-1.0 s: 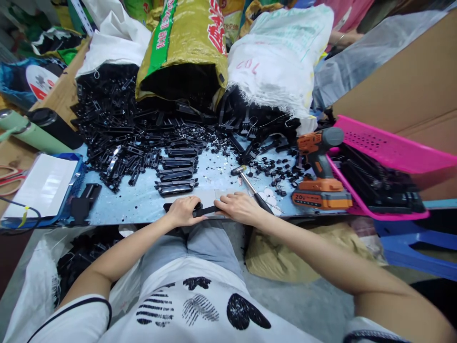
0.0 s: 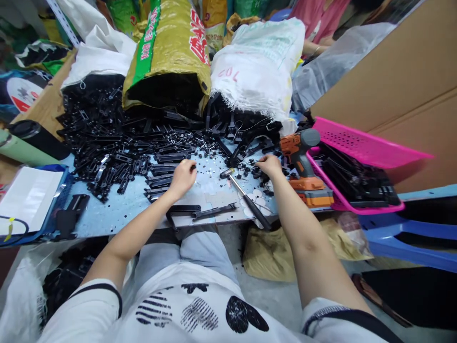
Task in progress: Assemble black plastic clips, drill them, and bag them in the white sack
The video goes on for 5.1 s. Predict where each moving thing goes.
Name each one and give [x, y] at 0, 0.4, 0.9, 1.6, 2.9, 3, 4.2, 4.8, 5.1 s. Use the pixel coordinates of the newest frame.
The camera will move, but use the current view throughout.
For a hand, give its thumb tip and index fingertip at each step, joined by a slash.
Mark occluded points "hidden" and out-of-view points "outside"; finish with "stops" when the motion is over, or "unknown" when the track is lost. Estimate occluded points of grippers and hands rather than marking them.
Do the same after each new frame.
black plastic forked strip: [215, 212] [215, 212] [215, 212] [215, 212] [215, 212] [215, 212] [215, 212] [199, 212] [200, 208]
left hand: [194, 170]/[198, 165] [161, 206]/[162, 202] [159, 208]/[162, 204] [162, 211]/[166, 208] [164, 216]/[166, 209] [164, 217]/[166, 209] [177, 222]/[174, 224] [194, 224]/[188, 208] [193, 221]/[188, 207]
right hand: [256, 161]/[259, 162] [219, 183]/[216, 174] [182, 197]/[183, 196] [178, 202]/[179, 201] [191, 206]/[198, 208] [189, 206]/[198, 207] [173, 228]/[166, 213] [198, 219]/[190, 209] [198, 218]/[192, 207]

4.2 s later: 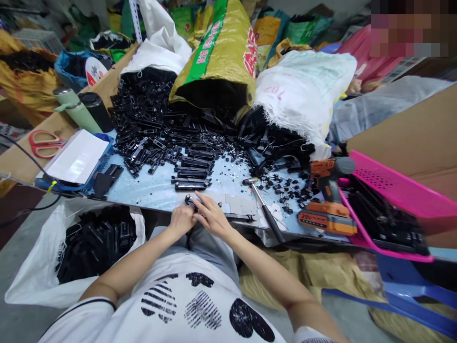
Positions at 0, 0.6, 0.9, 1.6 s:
black plastic clip body: [199, 203] [197, 200] [198, 199] [209, 266]
black plastic forked strip: [238, 216] [217, 207] [221, 203] [236, 276]
left hand: [200, 209]/[195, 210] [214, 215]/[211, 200] [214, 212]/[211, 199] [203, 249]/[208, 254]
right hand: [199, 211]/[194, 197] [219, 212]/[213, 201] [220, 211]/[214, 200] [235, 288]/[229, 256]

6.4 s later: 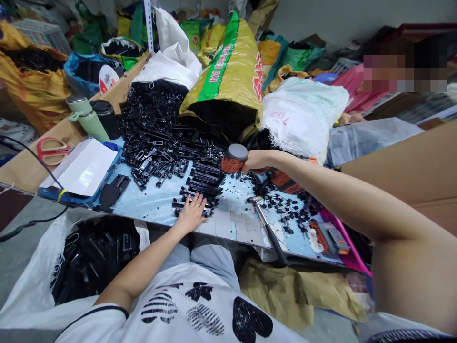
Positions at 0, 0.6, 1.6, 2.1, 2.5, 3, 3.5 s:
orange cordless drill: hidden [258, 186] [252, 210] [332, 225] stops
bunch of assembled black clips: [201, 188] [201, 188] [201, 188] [201, 188] [201, 188] [204, 190] [210, 194]

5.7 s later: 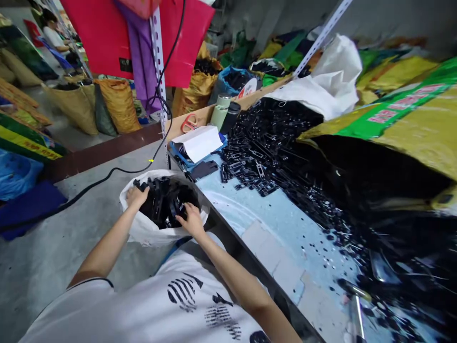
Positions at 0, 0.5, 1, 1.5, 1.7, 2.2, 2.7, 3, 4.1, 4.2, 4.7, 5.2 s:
open white sack of clips: [164, 208] [161, 204] [153, 196] [144, 188] [150, 190] [210, 200] stops
black plastic clip body: hidden hidden hidden hidden hidden hidden hidden [291, 164] [305, 262] [306, 259] [325, 278] [331, 269]
small black plastic lever: hidden hidden hidden hidden hidden hidden hidden hidden [287, 197] [288, 209] [295, 242] [312, 243]
right hand: [178, 215]/[186, 202] [192, 208]/[197, 217] [185, 197]/[190, 206] [179, 178]/[180, 186] [183, 184]/[182, 191] [245, 236]/[239, 239] [295, 272]/[288, 270] [311, 263]/[303, 264] [307, 276]/[303, 264] [301, 262]/[314, 258] [334, 271]/[318, 257] [330, 261]/[324, 242]

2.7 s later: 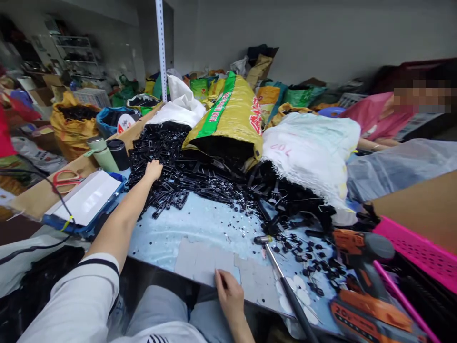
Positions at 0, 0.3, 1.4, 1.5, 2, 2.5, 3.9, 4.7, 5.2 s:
black plastic clip body: hidden [173, 179] [218, 257] [218, 253] [232, 262] [227, 253] [200, 249] [205, 256] [201, 252]
small black plastic lever: hidden hidden [187, 205] [190, 216] [205, 244] [211, 239] hidden hidden hidden
black plastic forked strip: hidden hidden hidden hidden hidden hidden [276, 192] [238, 246] [236, 248]
left hand: [161, 167]/[163, 168] [172, 176]/[172, 180] [185, 208]/[183, 206] [185, 215]/[186, 213] [204, 249]/[210, 242] [212, 242]/[217, 232] [194, 249]/[200, 241] [220, 250]/[218, 238] [203, 256]/[207, 249]
right hand: [217, 273]/[215, 273] [217, 258]/[215, 262] [225, 268]/[220, 257] [218, 257]/[224, 244] [233, 250]/[226, 241] [224, 246]/[220, 229] [270, 200]/[273, 199] [260, 245]/[256, 239] [238, 258]/[238, 253]

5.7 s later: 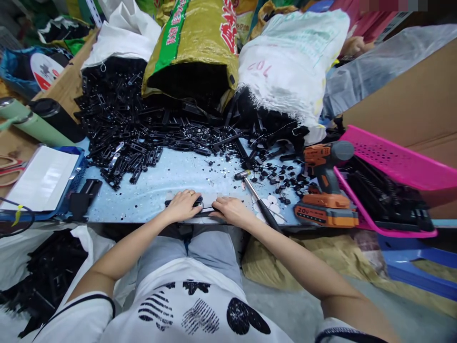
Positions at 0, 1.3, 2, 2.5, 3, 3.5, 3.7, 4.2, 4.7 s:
black plastic forked strip: [210, 210] [205, 204] [223, 204] [223, 204] [223, 204] [223, 204] [223, 204] [223, 204] [213, 206]
left hand: [201, 208]/[202, 197] [201, 210]/[197, 198] [207, 162]/[209, 163] [175, 193]/[172, 192] [177, 194]/[176, 193] [182, 213]/[178, 217] [182, 210]/[180, 215] [185, 213]/[181, 215] [180, 200]/[178, 191]
right hand: [211, 214]/[217, 210] [208, 206]/[215, 202] [229, 161]/[228, 158] [215, 186]/[213, 185] [207, 200]/[203, 199] [178, 208]/[171, 196] [179, 206]/[171, 196] [184, 207]/[172, 197] [224, 200]/[218, 190]

